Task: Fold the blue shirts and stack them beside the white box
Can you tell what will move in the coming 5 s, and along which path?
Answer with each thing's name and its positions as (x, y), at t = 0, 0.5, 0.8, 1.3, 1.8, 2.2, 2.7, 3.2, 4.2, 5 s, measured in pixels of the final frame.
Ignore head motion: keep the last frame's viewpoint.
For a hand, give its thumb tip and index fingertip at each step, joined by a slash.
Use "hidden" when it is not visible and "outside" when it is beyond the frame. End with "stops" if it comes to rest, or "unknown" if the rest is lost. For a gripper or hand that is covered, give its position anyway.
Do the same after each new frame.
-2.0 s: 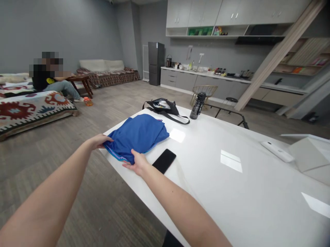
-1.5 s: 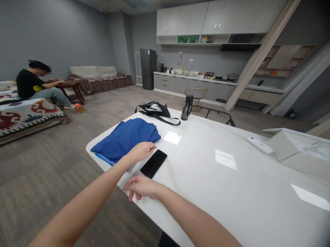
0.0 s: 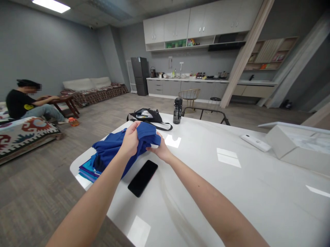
royal blue polo shirt: (131, 143) (197, 134) (311, 176) outside (246, 243) (225, 227) outside outside outside hidden
left hand: (142, 124)/(144, 126) (188, 66)/(187, 68) outside/(302, 90) outside (203, 169)/(194, 157) (193, 158)/(190, 156) (227, 197)/(243, 201) (214, 171)/(211, 166) (274, 196)/(263, 192) unknown
right hand: (149, 147)/(154, 136) (256, 133)/(241, 135) unknown

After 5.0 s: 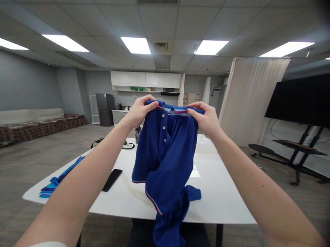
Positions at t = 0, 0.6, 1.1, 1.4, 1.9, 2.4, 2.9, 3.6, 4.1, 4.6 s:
royal blue polo shirt: (166, 165) (170, 147) (163, 166) (161, 177) (160, 185) (160, 184) (162, 182) (162, 174) (163, 176) (164, 173)
left hand: (160, 102)/(155, 105) (173, 94)/(169, 94) (164, 136)/(162, 136) (161, 145)/(160, 142) (147, 156)/(143, 160) (134, 151)/(130, 153) (145, 151)/(145, 150) (156, 145)/(156, 145) (160, 150)/(161, 149) (160, 148)/(161, 145)
right hand: (188, 109)/(187, 107) (184, 96)/(185, 93) (169, 137)/(169, 136) (166, 146)/(167, 142) (181, 159)/(185, 161) (194, 159)/(195, 159) (187, 151)/(188, 150) (172, 145)/(172, 146) (168, 147)/(167, 146) (167, 144)/(167, 144)

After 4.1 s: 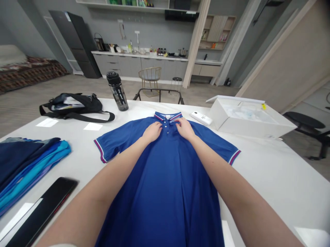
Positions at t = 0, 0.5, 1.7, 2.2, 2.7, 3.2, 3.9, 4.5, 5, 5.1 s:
royal blue polo shirt: (165, 178) (167, 170) (166, 179) stops
left hand: (162, 128)/(164, 126) (162, 124)/(163, 118) (175, 135)/(174, 129) (174, 140)/(170, 132) (177, 149)/(176, 138) (157, 215)/(157, 191) outside outside outside outside
right hand: (178, 124)/(175, 121) (175, 117)/(175, 116) (184, 131)/(188, 127) (213, 142)/(218, 137) (206, 150)/(206, 141) (207, 208)/(206, 188) outside outside outside outside

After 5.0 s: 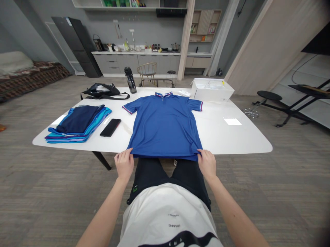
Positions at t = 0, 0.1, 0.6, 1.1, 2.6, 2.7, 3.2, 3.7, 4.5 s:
royal blue polo shirt: (164, 123) (165, 123) (165, 123) (165, 127) (166, 132) stops
left hand: (130, 154)/(133, 149) (130, 153)/(132, 149) (128, 157)/(131, 153) (131, 158)/(131, 155) (117, 168)/(119, 164) (118, 171)/(120, 169) (137, 123)/(138, 120) (138, 105)/(135, 104) (156, 101)/(154, 99)
right hand: (199, 154)/(197, 151) (203, 154)/(202, 151) (208, 155)/(207, 152) (219, 154)/(217, 149) (220, 165)/(217, 164) (220, 168)/(216, 167) (203, 125)/(202, 124) (193, 102)/(194, 102) (182, 99)/(185, 99)

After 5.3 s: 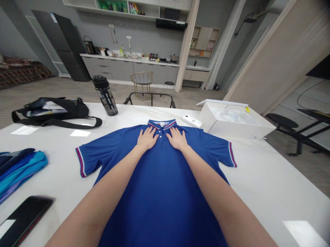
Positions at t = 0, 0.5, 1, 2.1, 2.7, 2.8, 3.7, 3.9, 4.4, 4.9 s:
left hand: (158, 135)/(157, 130) (158, 129)/(160, 126) (158, 125)/(159, 125) (166, 137)/(166, 133) (167, 142)/(166, 135) unknown
right hand: (167, 133)/(168, 129) (168, 121)/(164, 125) (167, 124)/(167, 126) (168, 125)/(168, 120) (210, 142)/(215, 140) (209, 143)/(215, 140) (184, 176)/(187, 163) (198, 186)/(202, 171) (187, 185)/(187, 169) (183, 188)/(185, 170)

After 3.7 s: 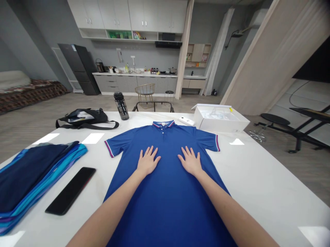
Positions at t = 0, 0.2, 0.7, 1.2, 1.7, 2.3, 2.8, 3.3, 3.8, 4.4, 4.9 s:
left hand: (160, 156)/(157, 148) (147, 159)/(144, 152) (122, 138)/(120, 137) (123, 136)/(120, 131) (156, 173)/(154, 162) (130, 227)/(128, 204) outside/(109, 234) outside outside outside (214, 185)/(218, 177)
right hand: (178, 155)/(182, 148) (189, 161)/(192, 153) (180, 159)/(181, 151) (178, 162)/(180, 153) (180, 181)/(181, 168) (225, 241)/(221, 213) outside/(241, 242) outside outside outside (216, 147)/(218, 144)

